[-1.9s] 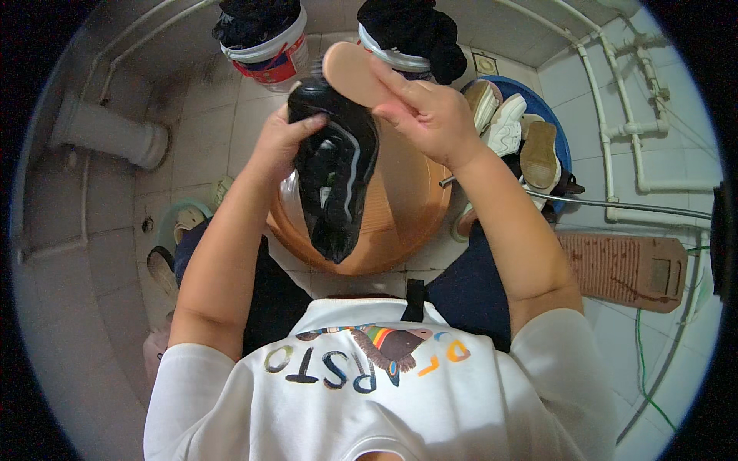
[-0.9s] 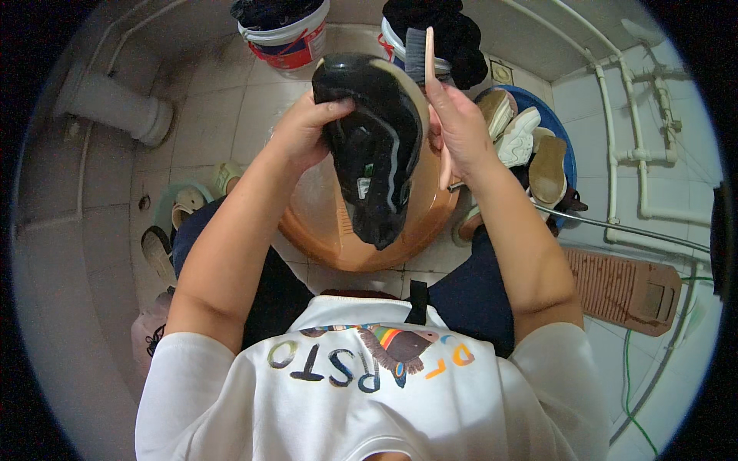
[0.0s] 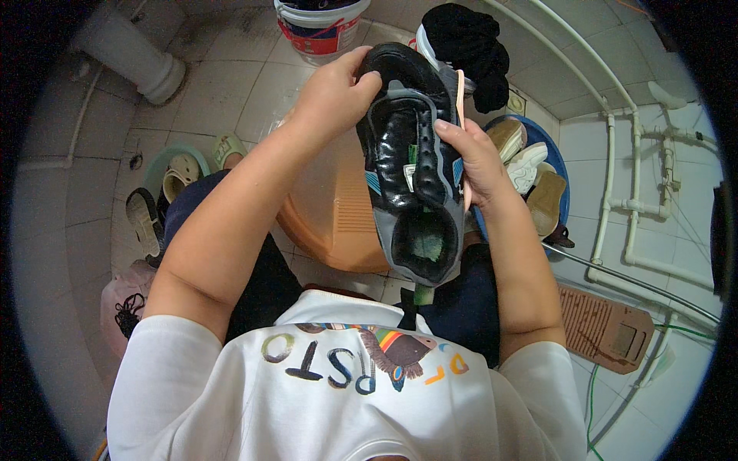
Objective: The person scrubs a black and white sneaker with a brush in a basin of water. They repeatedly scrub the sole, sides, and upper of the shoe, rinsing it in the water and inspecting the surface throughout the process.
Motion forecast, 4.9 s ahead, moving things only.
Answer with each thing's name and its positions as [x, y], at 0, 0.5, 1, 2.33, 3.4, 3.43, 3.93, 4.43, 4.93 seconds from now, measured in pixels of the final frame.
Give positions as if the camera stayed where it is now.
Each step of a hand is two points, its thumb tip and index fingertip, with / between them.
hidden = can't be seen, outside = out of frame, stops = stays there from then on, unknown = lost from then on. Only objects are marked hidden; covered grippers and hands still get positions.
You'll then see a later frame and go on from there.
black and white sneaker: [413, 161] [418, 159] [428, 144] [442, 127] [417, 117] [413, 117] [385, 120] [386, 133] [397, 142]
peach scrub brush: [462, 121] [473, 121] [486, 116] [498, 122] [523, 120] [525, 110] [410, 113] [398, 113] [455, 105]
left hand: [385, 74]/[369, 52] [393, 80]/[381, 58] [422, 117]/[413, 97] [409, 156]/[384, 84] [370, 86]/[379, 76] [368, 89]/[376, 77] [355, 106]/[376, 91] [359, 108]/[355, 93] [367, 123]/[363, 106]
right hand: [437, 124]/[427, 120] [447, 123]/[439, 116] [462, 115]/[456, 106] [476, 108]/[473, 107] [518, 110]/[505, 109] [510, 108]/[504, 99] [426, 132]/[434, 105] [414, 136]/[421, 104] [441, 123]/[454, 101]

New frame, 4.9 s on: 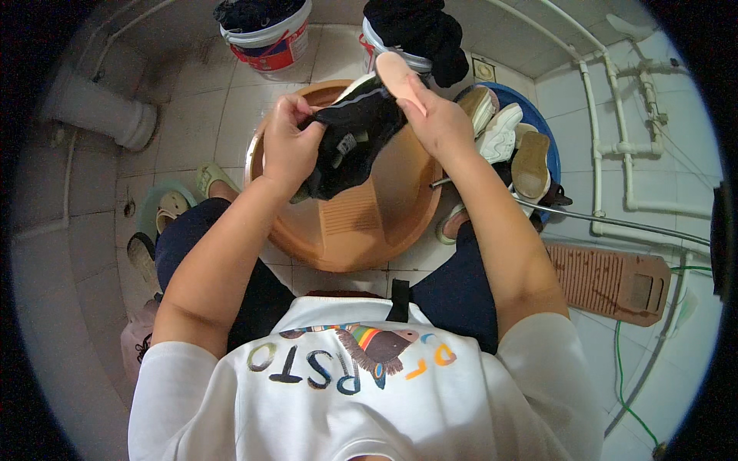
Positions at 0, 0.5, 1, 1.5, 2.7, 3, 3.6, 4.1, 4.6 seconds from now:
black and white sneaker: [349, 136] [344, 144] [369, 124] [385, 153] [331, 133] [339, 140] [339, 149] [338, 134] [303, 116]
peach scrub brush: [401, 85] [347, 108] [464, 78] [384, 95] [352, 91] [336, 106] [334, 114] [390, 79] [382, 87]
left hand: [317, 126]/[307, 110] [314, 127]/[305, 116] [310, 132]/[316, 117] [324, 114]/[319, 78] [308, 102]/[329, 98] [305, 106]/[324, 103] [314, 114]/[337, 113] [307, 102]/[336, 110] [347, 126]/[349, 134]
right hand: [390, 107]/[400, 82] [360, 125]/[365, 92] [461, 72]/[447, 93] [404, 117]/[375, 129] [365, 115]/[367, 86] [356, 123]/[357, 93] [356, 130]/[356, 103] [392, 95]/[402, 78] [379, 113]/[385, 90]

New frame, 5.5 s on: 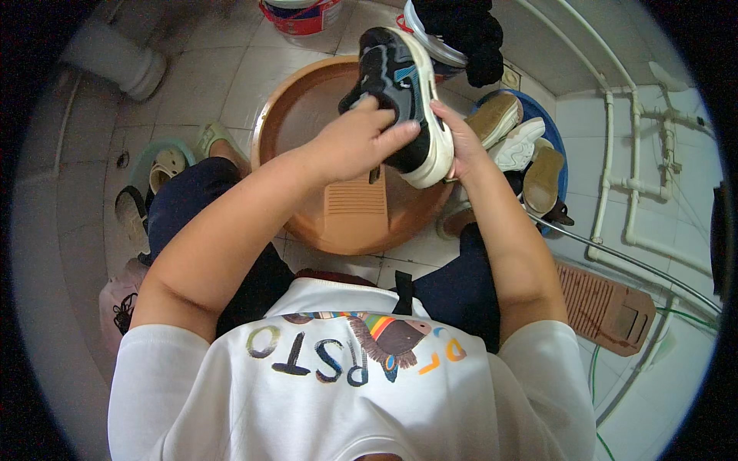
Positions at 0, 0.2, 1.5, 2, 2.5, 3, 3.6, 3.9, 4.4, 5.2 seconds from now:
black and white sneaker: [401, 104] [408, 104] [348, 120] [355, 139] [356, 149] [346, 156] [338, 156] [361, 165] [361, 170] [358, 171]
peach scrub brush: hidden hidden [364, 108] [362, 113] [371, 132] [409, 146] [353, 110] [388, 131] [365, 140] [371, 149]
left hand: [409, 131]/[395, 131] [383, 99]/[387, 87] [327, 111]/[311, 122] [330, 123]/[329, 142] [346, 109]/[331, 116] [354, 127]/[350, 117] [349, 126]/[343, 118] [345, 142]/[336, 143] [366, 164]/[341, 133] [368, 165]/[339, 138]
right hand: [433, 102]/[408, 107] [444, 101]/[415, 102] [377, 141]/[364, 104] [375, 136]/[367, 113] [372, 150]/[378, 128] [395, 150]/[398, 145] [356, 123]/[359, 107] [390, 139]/[390, 129] [373, 148]/[368, 132] [375, 154]/[373, 144]

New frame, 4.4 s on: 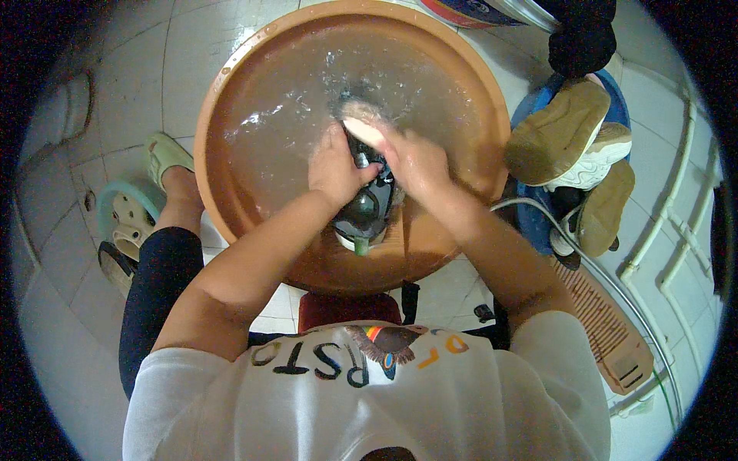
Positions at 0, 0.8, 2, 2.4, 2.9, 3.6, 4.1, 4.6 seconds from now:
black and white sneaker: [367, 179] [362, 176] [365, 169] [364, 171] [361, 161] [369, 168] [359, 164] [336, 162]
peach scrub brush: [369, 131] [379, 145] [373, 81] [370, 102] [401, 90] [381, 128] [405, 91] [394, 155]
left hand: [374, 167]/[331, 119] [375, 168]/[331, 122] [378, 162]/[337, 111] [379, 158]/[340, 114] [345, 136]/[324, 114] [351, 138]/[335, 113] [333, 147]/[306, 128] [341, 154]/[329, 132]
right hand: [382, 144]/[373, 118] [385, 155]/[383, 134] [376, 100]/[385, 99] [377, 123]/[385, 112] [398, 117]/[400, 99] [387, 144]/[386, 125] [401, 105]/[407, 100] [406, 177]/[403, 154]

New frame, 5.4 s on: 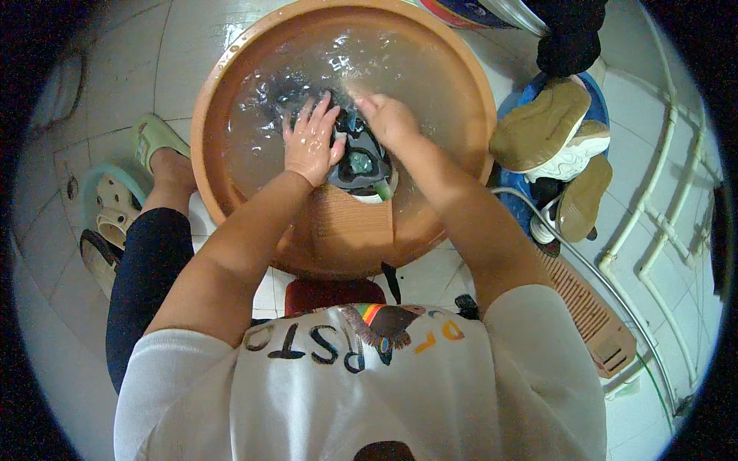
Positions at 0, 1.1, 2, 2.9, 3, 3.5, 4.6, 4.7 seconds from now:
black and white sneaker: [340, 141] [335, 146] [343, 129] [353, 144] [358, 146] [352, 142] [362, 124] [361, 123]
peach scrub brush: [357, 98] [397, 100] [396, 78] [425, 96] [431, 106] [429, 119] [429, 148] [434, 149]
left hand: [338, 137]/[335, 107] [331, 143]/[321, 107] [319, 102]/[298, 87] [310, 115]/[292, 117] [319, 123]/[295, 121] [325, 126]/[297, 126] [316, 130]/[307, 79] [318, 136]/[310, 80]
right hand: [365, 105]/[369, 104] [395, 118]/[396, 102] [377, 114]/[398, 89] [403, 120]/[424, 110] [401, 134]/[429, 119] [380, 113]/[406, 102] [438, 122]/[425, 125] [447, 121]/[427, 124]

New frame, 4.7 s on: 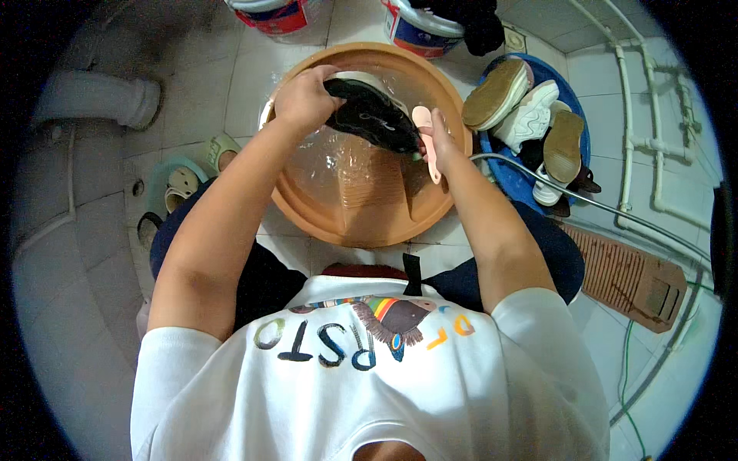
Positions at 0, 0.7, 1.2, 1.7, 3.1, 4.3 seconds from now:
black and white sneaker: [367, 113] [385, 69] [377, 46] [377, 62] [364, 82] [243, 63]
peach scrub brush: [428, 141] [450, 141] [447, 117] [461, 137] hidden [422, 98]
left hand: [337, 99]/[331, 74] [295, 66]/[275, 35] [289, 59]/[295, 32] [301, 32]/[329, 22] [263, 48]/[339, 18] [181, 26]/[200, 27]
right hand: [427, 113]/[421, 128] [505, 69]/[431, 60] [528, 51]/[464, 26] [482, 46]/[413, 39] [381, 60]/[358, 55] [397, 99]/[396, 94]

